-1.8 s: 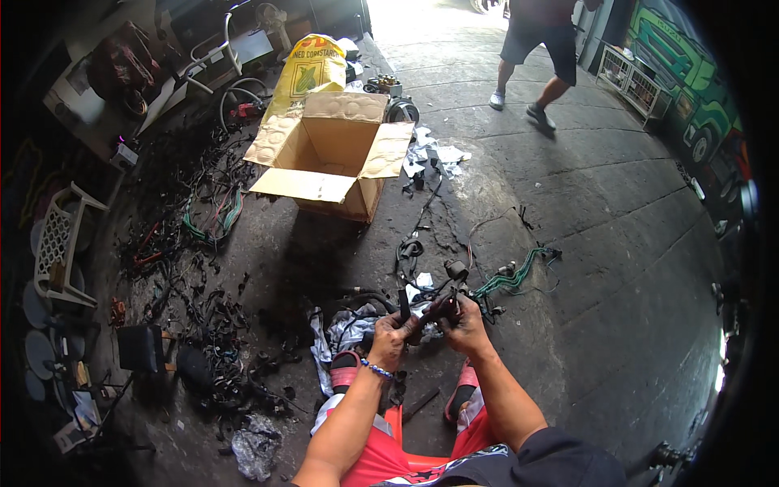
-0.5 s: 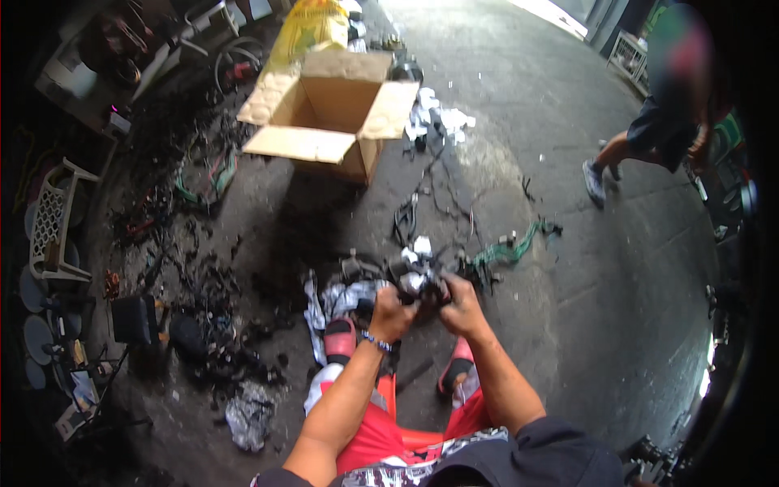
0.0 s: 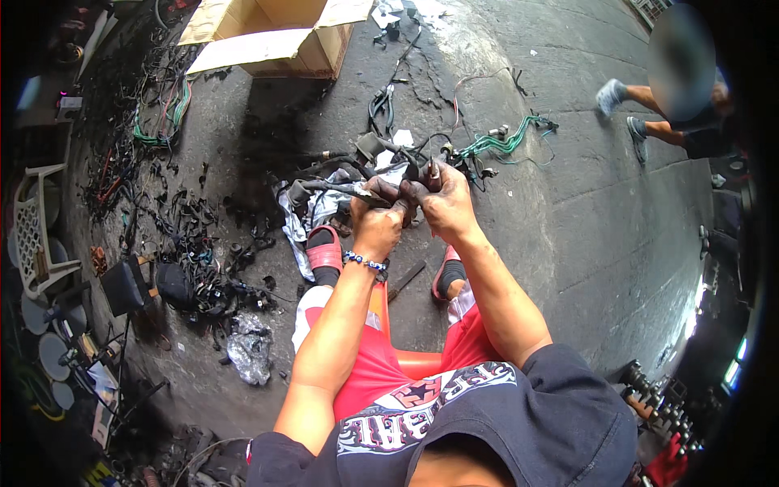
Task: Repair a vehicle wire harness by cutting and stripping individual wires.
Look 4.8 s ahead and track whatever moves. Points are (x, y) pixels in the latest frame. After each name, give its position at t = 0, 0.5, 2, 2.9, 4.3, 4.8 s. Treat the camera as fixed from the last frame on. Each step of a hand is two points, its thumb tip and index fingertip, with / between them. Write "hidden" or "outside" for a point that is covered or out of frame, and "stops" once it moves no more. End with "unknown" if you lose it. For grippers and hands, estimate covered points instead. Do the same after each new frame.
black wire harness: (389, 185) (397, 190) (427, 180) (422, 183) (427, 208) (370, 185)
red and black utility knife: (433, 174) (446, 170) (461, 177) (452, 187) (463, 196) (420, 186)
left hand: (410, 199)/(399, 200) (421, 211)/(416, 206) (430, 197)/(431, 193) (424, 200)/(412, 203) (422, 229)/(428, 229) (377, 196)/(383, 201)
right hand: (408, 185)/(417, 184) (415, 185)/(414, 178) (440, 158)/(442, 161) (421, 172)/(427, 170) (466, 147)/(466, 154) (424, 199)/(420, 186)

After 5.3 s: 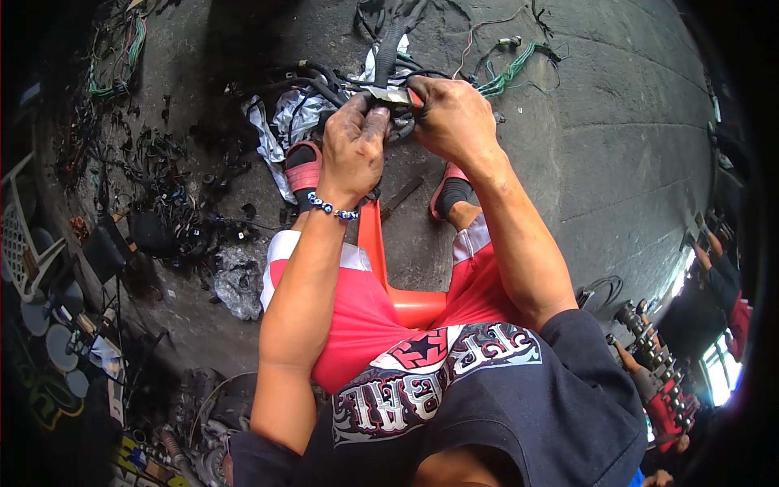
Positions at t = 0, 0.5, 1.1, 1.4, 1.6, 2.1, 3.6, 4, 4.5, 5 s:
black wire harness: (381, 80) (413, 117) (395, 78) (370, 89) (364, 44) (360, 6) (420, 94) (417, 95) stops
red and black utility knife: (409, 97) (528, 65) (437, 76) (399, 77) (384, 61) (363, 44) (421, 125) (420, 126) (411, 125) (408, 125)
left hand: (382, 111)/(391, 112) (400, 150)/(403, 151) (394, 118)/(401, 130) (367, 114)/(359, 93) (358, 103)/(343, 85) (345, 96)/(338, 73) (308, 123)/(300, 96) (301, 131)/(295, 104) (300, 137)/(296, 108) (293, 142)/(293, 114)
right hand: (420, 109)/(416, 100) (504, 76)/(505, 65) (400, 89)/(410, 93) (370, 91)/(368, 77) (352, 81)/(360, 65) (347, 75)/(365, 57) (357, 95)/(362, 80) (357, 99)/(362, 81) (347, 99)/(352, 82) (344, 102)/(350, 81)

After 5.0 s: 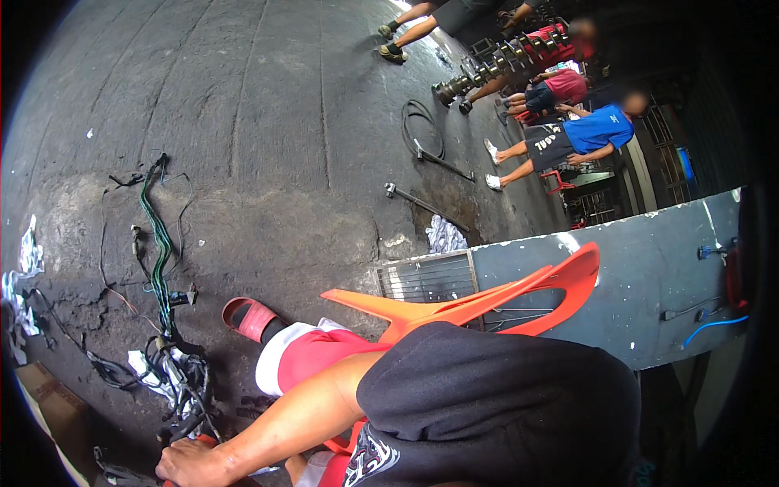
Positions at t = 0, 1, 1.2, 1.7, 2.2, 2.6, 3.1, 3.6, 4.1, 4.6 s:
red and black utility knife: (204, 441) (205, 443) (205, 441) (205, 445) (150, 470) (128, 432) (122, 411) (127, 430) stops
left hand: (226, 471)/(203, 470) (242, 483)/(219, 478) (243, 482)/(220, 475) (238, 480)/(216, 470) (201, 480)/(191, 458) (209, 445)/(189, 437) (201, 454)/(205, 446) (208, 452)/(181, 461) (183, 464)/(207, 455) (193, 457)/(202, 458)
right hand: outside/(180, 486) outside outside outside (169, 478)/(162, 471) (146, 452)/(139, 443) (132, 433)/(132, 421) (140, 441)/(135, 433) stops

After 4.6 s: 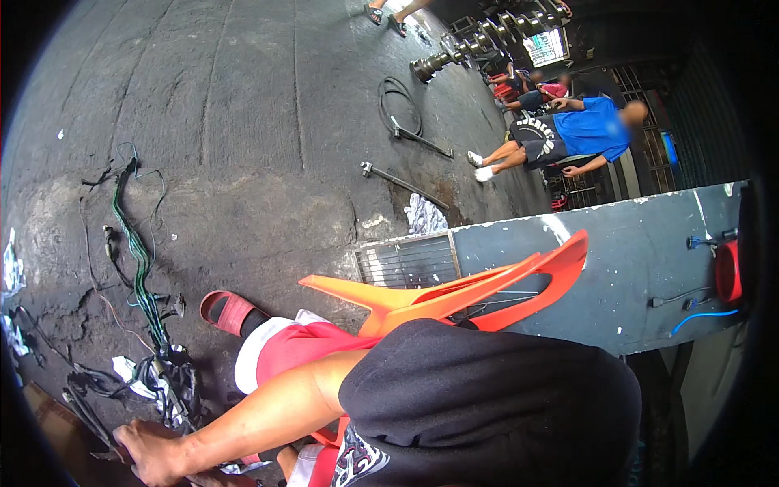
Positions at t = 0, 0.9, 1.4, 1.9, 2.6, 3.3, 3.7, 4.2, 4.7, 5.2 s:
black wire harness: (173, 390) (160, 446) (167, 442) (161, 461) (160, 467) (158, 469) (162, 468) (165, 473) (167, 478) (168, 451)
red and black utility knife: (123, 453) (145, 421) (146, 422) (151, 433) (164, 428) (168, 440) (171, 442) (171, 430) (165, 439) (135, 406)
left hand: (185, 468)/(194, 467) (193, 462)/(189, 448) (190, 453)/(181, 439) (172, 467)/(176, 456) (178, 476)/(176, 462) (184, 482)/(183, 468) (187, 480)/(178, 465) (186, 483)/(188, 470) outside/(195, 480) (199, 475)/(193, 464)
right hand: (139, 458)/(132, 447) (121, 430)/(121, 425) (130, 437)/(137, 436) (159, 434)/(143, 433) (164, 421)/(154, 420) (176, 444)/(166, 438) (178, 440)/(170, 440) (177, 432)/(168, 430) (173, 439)/(162, 441) (157, 423)/(138, 415)

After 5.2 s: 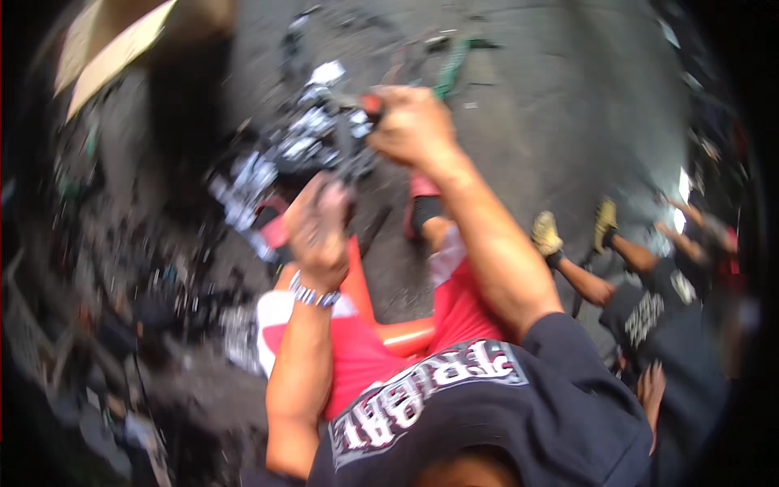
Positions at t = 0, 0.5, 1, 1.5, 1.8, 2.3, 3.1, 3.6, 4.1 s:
black wire harness: (343, 152) (296, 151) (294, 147) (327, 141) (315, 152) (325, 150) (323, 152) (325, 159) (301, 150)
red and black utility knife: (371, 106) (330, 130) (326, 124) (371, 128) (355, 132) (355, 135) (357, 131) (355, 130) (319, 113)
left hand: (323, 196)/(330, 186) (293, 195)/(281, 176) (293, 187)/(279, 166) (320, 174)/(330, 173) (316, 175)/(331, 178) (323, 171)/(334, 180) (321, 168)/(335, 174) (330, 181)/(340, 189) (306, 178)/(297, 163)
right hand: (361, 134)/(355, 109) (303, 162)/(313, 165) (309, 159)/(313, 158) (332, 142)/(343, 143) (327, 147)/(332, 148) (330, 155)/(337, 153) (334, 153)/(341, 153) (331, 129)/(327, 136) (304, 146)/(308, 123)

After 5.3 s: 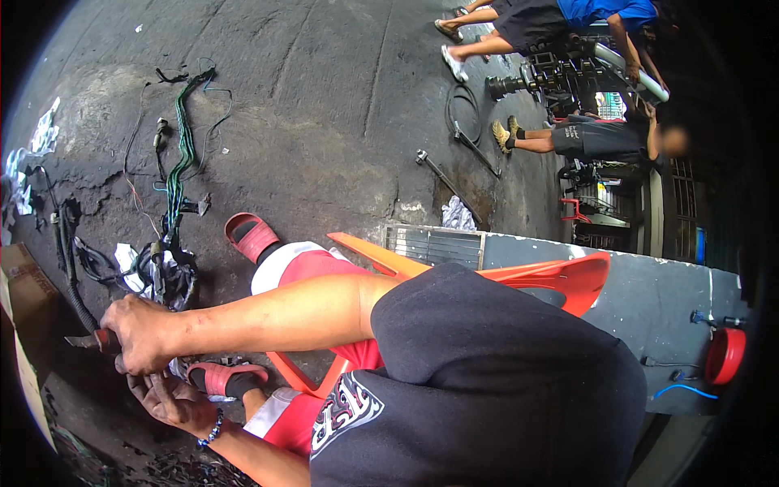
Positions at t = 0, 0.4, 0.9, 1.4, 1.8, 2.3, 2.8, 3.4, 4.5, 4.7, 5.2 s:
black wire harness: (88, 319) (89, 326) (89, 328) (88, 333) (89, 334) (151, 356) (147, 329) (136, 343) stops
red and black utility knife: (103, 341) (104, 348) (104, 348) (105, 351) (105, 352) (126, 314) (144, 299) (132, 312) (130, 300) (133, 311) (122, 314)
left hand: (149, 377)/(136, 360) (153, 376)/(131, 360) (153, 379)/(132, 365) (155, 385)/(135, 355) (155, 378)/(142, 360) (164, 352)/(143, 373) (161, 343)/(155, 334) (141, 350)/(150, 341) (140, 362)/(148, 354) (142, 363)/(142, 350) (147, 347)/(147, 331)
right hand: (129, 364)/(120, 347) (132, 369)/(119, 353) (134, 368)/(123, 353) (134, 369)/(121, 356) (135, 366)/(122, 350) (123, 347)/(131, 339) (112, 308)/(121, 305) (132, 339)/(140, 332) (124, 319)/(125, 314) (118, 325)/(121, 319) (122, 347)/(126, 336)

